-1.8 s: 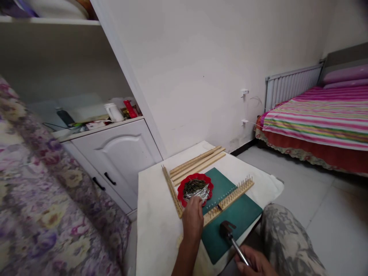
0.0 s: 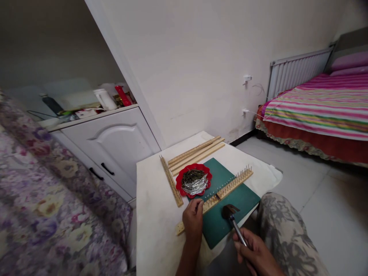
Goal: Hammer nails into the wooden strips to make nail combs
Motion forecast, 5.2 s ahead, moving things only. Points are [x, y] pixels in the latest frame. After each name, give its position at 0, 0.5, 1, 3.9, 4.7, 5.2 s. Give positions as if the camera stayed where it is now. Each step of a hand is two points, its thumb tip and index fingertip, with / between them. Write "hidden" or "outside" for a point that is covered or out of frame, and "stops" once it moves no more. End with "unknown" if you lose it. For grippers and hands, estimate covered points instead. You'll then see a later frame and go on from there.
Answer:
claw hammer: [237, 228] [236, 228] [229, 222] [231, 230] [235, 226] [233, 229]
metal nail: hidden hidden hidden hidden [229, 245] [203, 207]
left hand: [202, 202]/[204, 203] [201, 203]/[204, 203] [202, 203]/[205, 204] [207, 219]/[210, 222] [226, 244]/[226, 246] [202, 208]/[205, 211]
right hand: [232, 241]/[233, 242] [232, 241]/[234, 243] [228, 234]/[229, 238] [228, 244]/[231, 249] [233, 239]/[232, 238] [231, 238]/[230, 242]

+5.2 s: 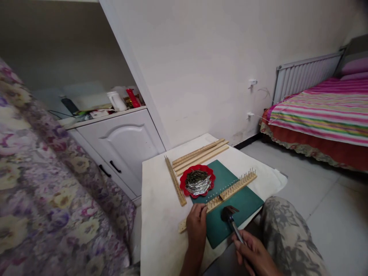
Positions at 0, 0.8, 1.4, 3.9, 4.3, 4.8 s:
claw hammer: [236, 229] [236, 229] [218, 216] [233, 236] [244, 230] [255, 229]
metal nail: hidden hidden hidden [205, 194] [240, 251] [245, 245]
left hand: [206, 207]/[209, 210] [206, 207]/[210, 210] [205, 210]/[208, 215] [202, 198]/[205, 200] [236, 251]/[237, 258] [244, 245]/[241, 247]
right hand: [233, 238]/[232, 243] [234, 238]/[234, 244] [216, 223]/[217, 228] [233, 247]/[234, 251] [242, 240]/[241, 239] [249, 242]/[248, 236]

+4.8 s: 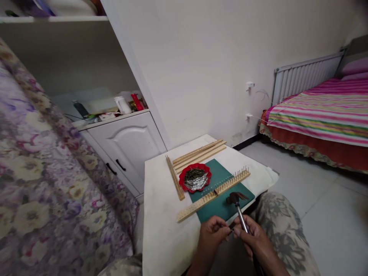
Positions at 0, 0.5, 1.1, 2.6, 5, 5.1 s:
claw hammer: [241, 217] [231, 223] [227, 225] [205, 205] hidden hidden
metal nail: [232, 230] [204, 217] [199, 199] [199, 200] hidden hidden
left hand: [230, 230]/[228, 232] [205, 215]/[206, 218] [198, 199]/[201, 201] [198, 201]/[202, 202] [196, 186]/[198, 187] [199, 194]/[202, 196]
right hand: [234, 227]/[235, 224] [228, 230]/[228, 234] [225, 233]/[226, 237] [204, 209]/[205, 215] unknown

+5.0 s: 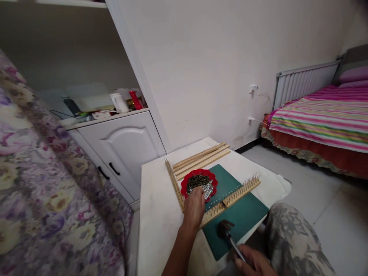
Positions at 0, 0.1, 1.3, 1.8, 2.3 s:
claw hammer: hidden hidden [242, 237] [242, 238] [235, 234]
metal nail: hidden [208, 199] [206, 217] [207, 215] [209, 215]
left hand: [203, 196]/[205, 198] [207, 207]/[210, 208] [207, 219]/[210, 222] [206, 216]/[209, 220] [208, 216]/[211, 219]

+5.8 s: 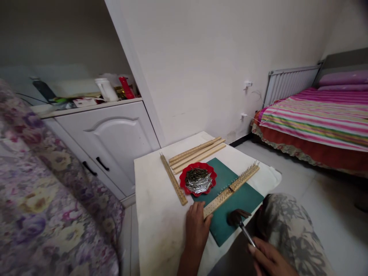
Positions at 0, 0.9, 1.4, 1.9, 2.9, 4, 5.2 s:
claw hammer: [247, 234] hidden hidden [249, 232] [259, 219] [248, 226] [231, 207]
metal nail: hidden hidden hidden [218, 204] [251, 233] [215, 198] [214, 199]
left hand: [207, 215]/[207, 205] [201, 183]/[203, 185] [203, 184]/[205, 185] [221, 205]/[219, 203] [254, 238]/[258, 243] [215, 198]/[217, 197] [215, 199]/[218, 199]

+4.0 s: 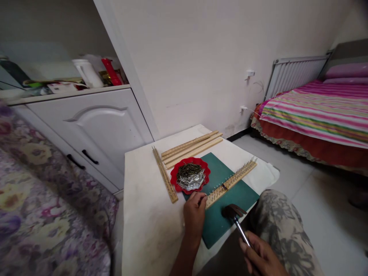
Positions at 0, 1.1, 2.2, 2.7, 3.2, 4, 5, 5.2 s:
claw hammer: [240, 230] [222, 211] hidden hidden [237, 230] [247, 217] [237, 228] [237, 228]
metal nail: hidden hidden hidden hidden [205, 195] [233, 229] [208, 202] [208, 201]
left hand: [206, 198]/[209, 197] [206, 199]/[210, 198] [194, 182]/[196, 182] [198, 181]/[198, 183] [205, 196]/[207, 196] [231, 230]/[233, 233] [207, 202]/[211, 204] [207, 201]/[210, 203]
right hand: [239, 240]/[242, 252] [223, 217]/[227, 233] unknown

